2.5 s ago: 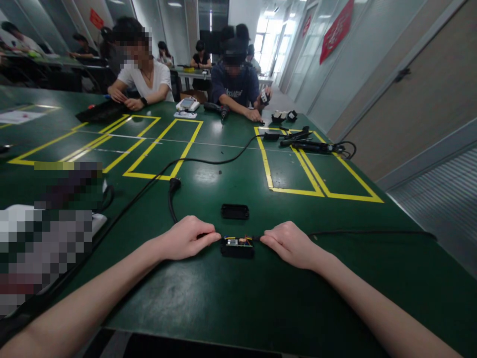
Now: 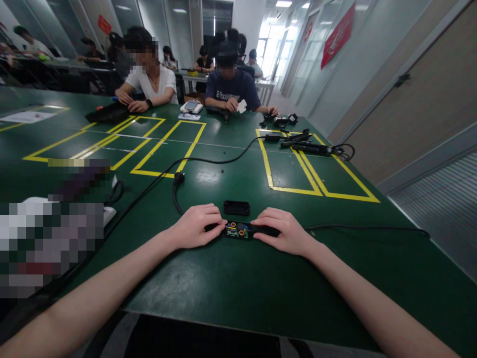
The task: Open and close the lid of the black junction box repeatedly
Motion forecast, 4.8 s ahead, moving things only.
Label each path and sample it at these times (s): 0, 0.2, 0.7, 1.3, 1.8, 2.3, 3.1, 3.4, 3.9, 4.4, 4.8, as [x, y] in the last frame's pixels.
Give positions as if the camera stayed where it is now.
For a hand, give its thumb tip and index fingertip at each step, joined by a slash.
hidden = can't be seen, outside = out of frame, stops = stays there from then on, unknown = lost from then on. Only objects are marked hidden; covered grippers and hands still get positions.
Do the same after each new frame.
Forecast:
black junction box lid: [237, 207] [237, 207] [239, 214] [240, 218] [241, 217] [240, 222] [236, 231] stops
left hand: [225, 224]/[222, 231] [224, 216]/[228, 210] [227, 243]/[231, 221] [227, 243]/[237, 213] [227, 242]/[239, 210] [227, 241]/[240, 214] [229, 240]/[240, 225] [228, 241]/[240, 224] [229, 240]/[238, 226] [231, 241]/[235, 226] [227, 240]/[231, 230]
right hand: [253, 233]/[250, 227] [253, 224]/[246, 212] [255, 223]/[247, 223] [252, 223]/[247, 217] [251, 222]/[252, 216] [253, 228]/[251, 223] [250, 241]/[247, 238] [254, 241]/[249, 235] [251, 243]/[248, 237] [249, 243]/[240, 229] [247, 244]/[237, 227]

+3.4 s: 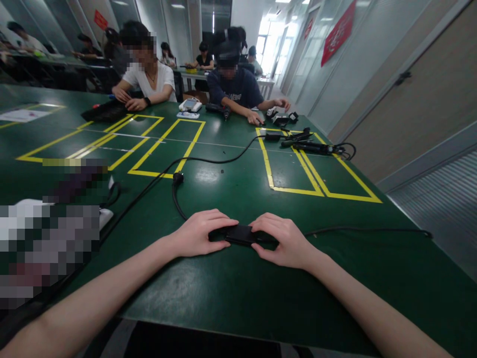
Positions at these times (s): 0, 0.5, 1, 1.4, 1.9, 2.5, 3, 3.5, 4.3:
black junction box lid: [239, 233] [238, 233] [239, 231] [238, 234] [239, 237] [240, 232] [239, 232] [249, 230] [243, 232]
black junction box base: [239, 242] [238, 242] [239, 240] [238, 243] [239, 245] [240, 239] [239, 238] [248, 237] [243, 238]
left hand: [228, 243]/[240, 225] [229, 243]/[237, 227] [231, 243]/[235, 228] [227, 242]/[231, 232] [237, 247]/[234, 235] [235, 240]/[243, 224] [235, 241]/[243, 224] [234, 238]/[249, 234] [237, 240]/[240, 226]
right hand: [255, 243]/[249, 238] [251, 246]/[249, 239] [249, 245]/[240, 231] [247, 246]/[237, 229] [249, 248]/[240, 235] [248, 240]/[240, 229] [247, 240]/[241, 230] [248, 239]/[241, 223] [244, 242]/[242, 231]

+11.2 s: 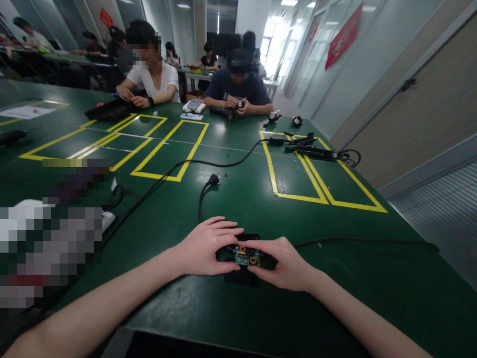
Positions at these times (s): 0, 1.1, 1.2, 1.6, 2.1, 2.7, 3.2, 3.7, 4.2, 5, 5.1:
black junction box lid: [247, 239] [238, 225] [236, 223] [234, 217] [234, 214] stops
black junction box base: [241, 276] [236, 262] [236, 260] [238, 252] [240, 250] [237, 250] [237, 245] [235, 245] [236, 244] [236, 244] [238, 239]
circuit board with black power cord: [247, 257] [243, 243] [242, 243] [239, 234] [234, 228] [236, 230] [236, 230] [237, 228] [236, 225] [237, 238] [237, 235]
left hand: [238, 269]/[240, 247] [228, 238]/[232, 231] [227, 238]/[231, 231] [224, 233]/[231, 227] [221, 226]/[225, 226] [224, 246]/[225, 229] [224, 239]/[226, 228] [223, 229]/[227, 217] [223, 222]/[222, 223] [220, 235]/[225, 227] [221, 233]/[223, 227]
right hand: [251, 267]/[237, 246] [242, 253]/[238, 237] [244, 251]/[237, 234] [246, 243]/[235, 224] [253, 250]/[244, 218] [248, 249]/[241, 227] [249, 241]/[241, 227] [249, 241]/[243, 225] [255, 224]/[257, 231] [255, 229]/[267, 245] [256, 226]/[266, 241]

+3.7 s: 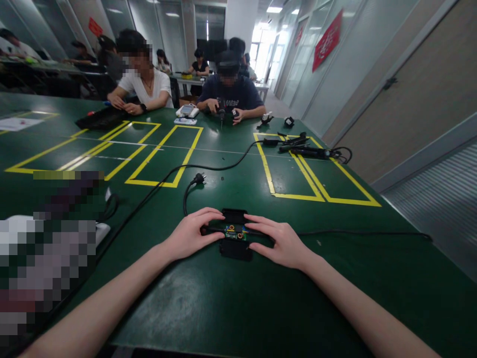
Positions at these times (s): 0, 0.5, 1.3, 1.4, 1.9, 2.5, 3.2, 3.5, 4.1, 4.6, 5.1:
black junction box lid: [235, 215] [235, 214] [235, 214] [235, 214] [235, 214] [235, 214] [235, 214] [239, 218] [240, 223] [240, 229] [240, 231]
black junction box base: [236, 250] [237, 248] [237, 248] [238, 243] [239, 240] [238, 241] [239, 242] [239, 242] [239, 242] [240, 244] [241, 246]
circuit board with black power cord: [236, 232] [236, 228] [238, 242] [237, 239] [238, 236] [238, 237] [238, 238] [238, 238] [238, 238] [239, 241] [240, 243]
left hand: [222, 234]/[226, 221] [222, 226]/[221, 227] [220, 240]/[224, 231] [221, 237]/[223, 231] [221, 235]/[226, 235] [221, 237]/[224, 240] [216, 218]/[219, 211] [225, 247]/[231, 219] [224, 247]/[227, 232] [224, 247]/[231, 224] [226, 248]/[234, 228]
right hand: [250, 244]/[242, 228] [254, 227]/[257, 233] [255, 232]/[267, 247] [256, 228]/[267, 243] [257, 230]/[254, 235] [255, 238]/[250, 239] [257, 228]/[247, 224] [254, 225]/[245, 211] [255, 230]/[243, 221] [256, 231]/[251, 236] [255, 232]/[257, 240]

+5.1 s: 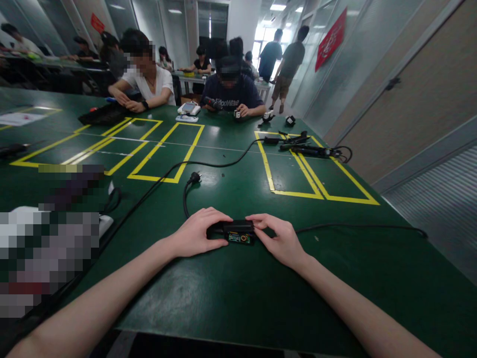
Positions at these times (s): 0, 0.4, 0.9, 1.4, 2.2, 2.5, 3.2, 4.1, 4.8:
black junction box lid: [239, 226] [240, 229] [239, 232] [239, 232] [236, 238] [237, 236] [243, 239] [348, 182] [344, 196]
black junction box base: [240, 241] [240, 241] [239, 241] [239, 240] [236, 246] [238, 242] [242, 246] [345, 186] [342, 200]
left hand: [226, 243]/[234, 223] [226, 241]/[234, 226] [226, 241]/[235, 229] [227, 242]/[236, 229] [227, 248]/[229, 237] [236, 244]/[226, 239] [237, 246]/[239, 233] [234, 244]/[242, 237] [232, 242]/[240, 235]
right hand: [254, 227]/[255, 235] [257, 230]/[242, 226] [258, 239]/[240, 232] [251, 242]/[241, 231] [239, 251]/[233, 234] [239, 247]/[237, 237] [243, 255]/[241, 236] [341, 181]/[361, 189] [335, 198]/[349, 199]

